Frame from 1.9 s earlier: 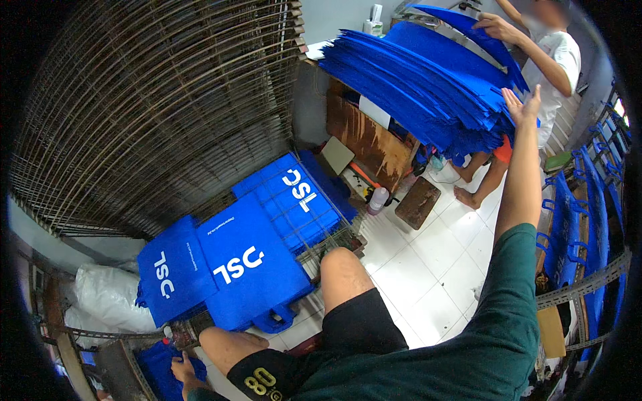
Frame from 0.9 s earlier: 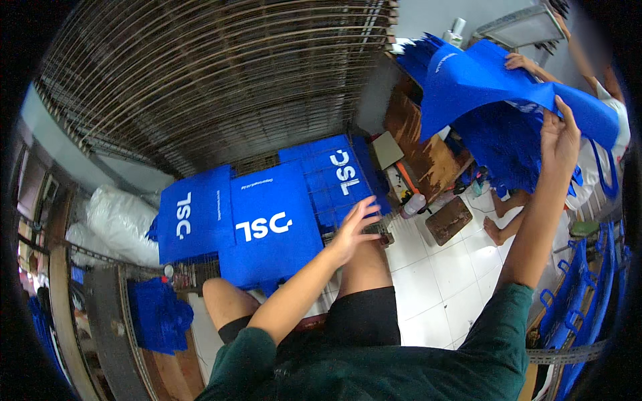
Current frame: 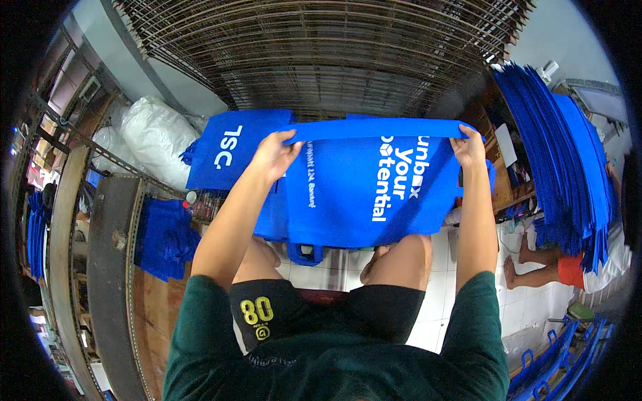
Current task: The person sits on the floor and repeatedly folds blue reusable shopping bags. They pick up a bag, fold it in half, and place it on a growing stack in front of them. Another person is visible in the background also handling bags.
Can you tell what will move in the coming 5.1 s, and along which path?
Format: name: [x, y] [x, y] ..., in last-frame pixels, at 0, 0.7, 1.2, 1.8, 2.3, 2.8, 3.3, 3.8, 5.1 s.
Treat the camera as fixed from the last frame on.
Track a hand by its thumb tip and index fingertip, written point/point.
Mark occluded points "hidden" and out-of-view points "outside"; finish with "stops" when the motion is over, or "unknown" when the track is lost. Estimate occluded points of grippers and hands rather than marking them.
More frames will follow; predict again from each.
blue DSL tote bag: [376, 180] [395, 152] [390, 165] stops
wire drying rack shelf: [321, 35] [321, 35] [321, 35] [321, 35] [321, 35] [346, 72] [333, 71] [310, 176] [312, 172]
left hand: [295, 130]/[298, 131] [347, 183]/[341, 173] [344, 199]/[336, 187] [346, 202]/[340, 197] [346, 201]/[339, 197] [298, 48]/[305, 47] [291, 43]/[293, 39] [295, 214]/[302, 216] [346, 267]/[345, 247]
right hand: [461, 125]/[460, 124] [461, 185]/[459, 184] [440, 212]/[449, 210] [443, 212]/[455, 210] [442, 212]/[453, 214] [438, 245]/[448, 242] [417, 292]/[435, 281] [431, 293]/[443, 284] [402, 310]/[412, 267]

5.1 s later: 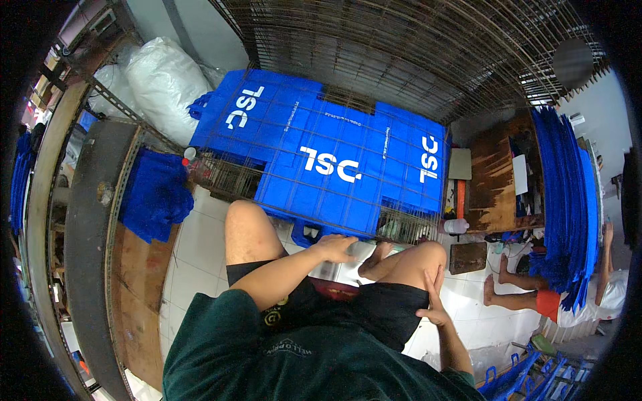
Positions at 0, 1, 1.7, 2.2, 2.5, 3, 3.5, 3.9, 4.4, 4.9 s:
blue DSL tote bag: hidden [616, 213] [594, 206] [595, 200] [599, 208] [542, 251] [461, 226] [382, 204] [269, 143] [324, 143]
left hand: [357, 260]/[356, 238] [348, 251]/[344, 231] [322, 244]/[317, 229] [369, 242]/[366, 227] [523, 288]/[537, 246] [541, 249]/[533, 185] [483, 170]/[483, 156] [404, 95]/[402, 91] [187, 58]/[203, 50] [236, 131]/[232, 95]
right hand: [413, 314]/[425, 273] [486, 260]/[503, 235] [587, 241]/[587, 238] [594, 228]/[596, 223] [600, 211]/[601, 207] [545, 174]/[546, 172] [490, 263]/[492, 253] [400, 276]/[366, 269] [383, 227]/[395, 184] [414, 217]/[423, 186]

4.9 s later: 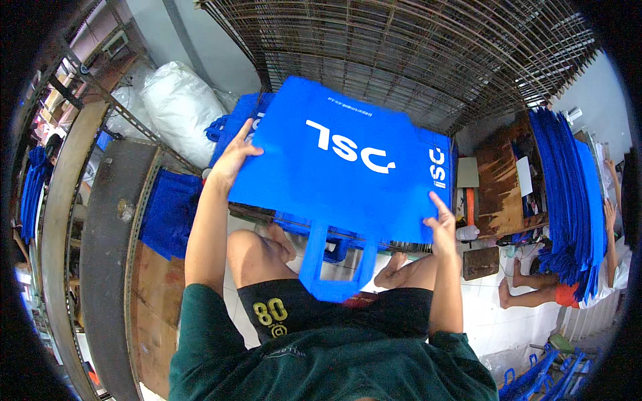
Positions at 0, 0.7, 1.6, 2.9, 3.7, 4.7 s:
blue DSL tote bag: [341, 160] [343, 181] stops
left hand: [261, 152]/[254, 119] [285, 199]/[275, 181] [281, 204]/[272, 191] [287, 189]/[273, 173] [364, 233]/[358, 222] [362, 239]/[356, 228]
right hand: [425, 223]/[431, 194] [390, 235]/[393, 226] [392, 241]/[395, 232] [403, 219]/[407, 215] [438, 302]/[445, 315] [438, 302]/[446, 316]

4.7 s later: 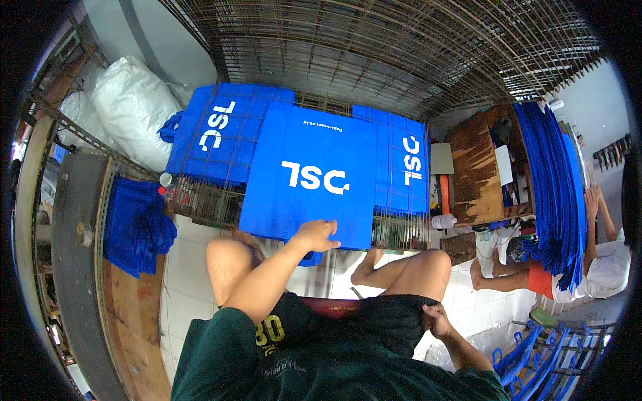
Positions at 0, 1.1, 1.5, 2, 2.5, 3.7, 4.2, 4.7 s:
left hand: [339, 245]/[331, 232] [335, 245]/[327, 232] [336, 244]/[328, 232] [334, 261]/[327, 248] [330, 297]/[323, 282] [334, 286]/[323, 275] [323, 284]/[312, 274] [318, 278]/[307, 272]
right hand: [425, 306]/[434, 319] [426, 306]/[435, 320] [425, 306]/[434, 320] [422, 309]/[431, 322] [423, 310]/[431, 323] [421, 309]/[429, 322] [464, 285]/[462, 277] [603, 218]/[594, 217]

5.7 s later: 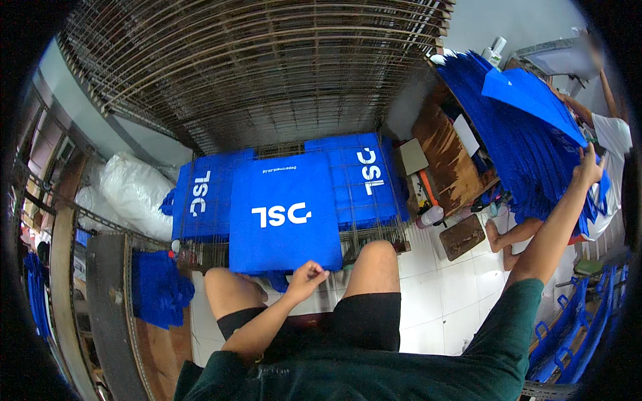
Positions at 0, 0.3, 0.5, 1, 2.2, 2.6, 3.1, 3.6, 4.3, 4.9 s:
blue DSL tote bag: [537, 108] [547, 125] [473, 116] [328, 211] [354, 177] stops
left hand: [327, 274]/[321, 274] [368, 270]/[365, 252] [307, 244]/[356, 214] [229, 247]/[226, 225] [319, 220]/[314, 210] [320, 223]/[313, 223] [317, 222]/[310, 224] [317, 221]/[311, 222] [317, 224]/[311, 226] [299, 288]/[292, 281]

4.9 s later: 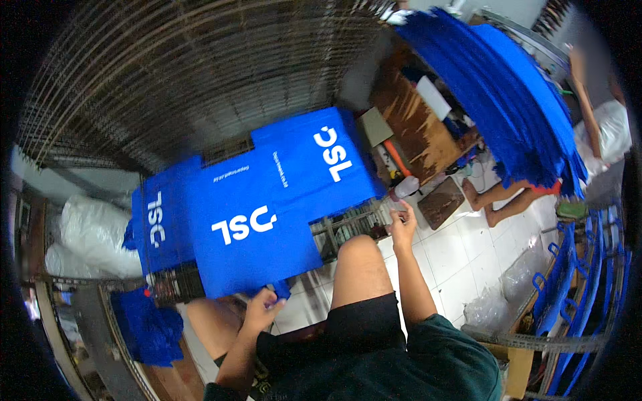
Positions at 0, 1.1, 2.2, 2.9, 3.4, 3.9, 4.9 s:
blue DSL tote bag: hidden [543, 42] [532, 66] [512, 150] [146, 242] [126, 274] [157, 207]
left hand: [284, 306]/[275, 300] [285, 303]/[275, 293] [375, 240]/[393, 244] [352, 204]/[375, 189] [105, 281]/[103, 261] [71, 283]/[72, 274] [151, 257]/[145, 263]
right hand: [392, 211]/[400, 201] [580, 109]/[562, 113] unknown

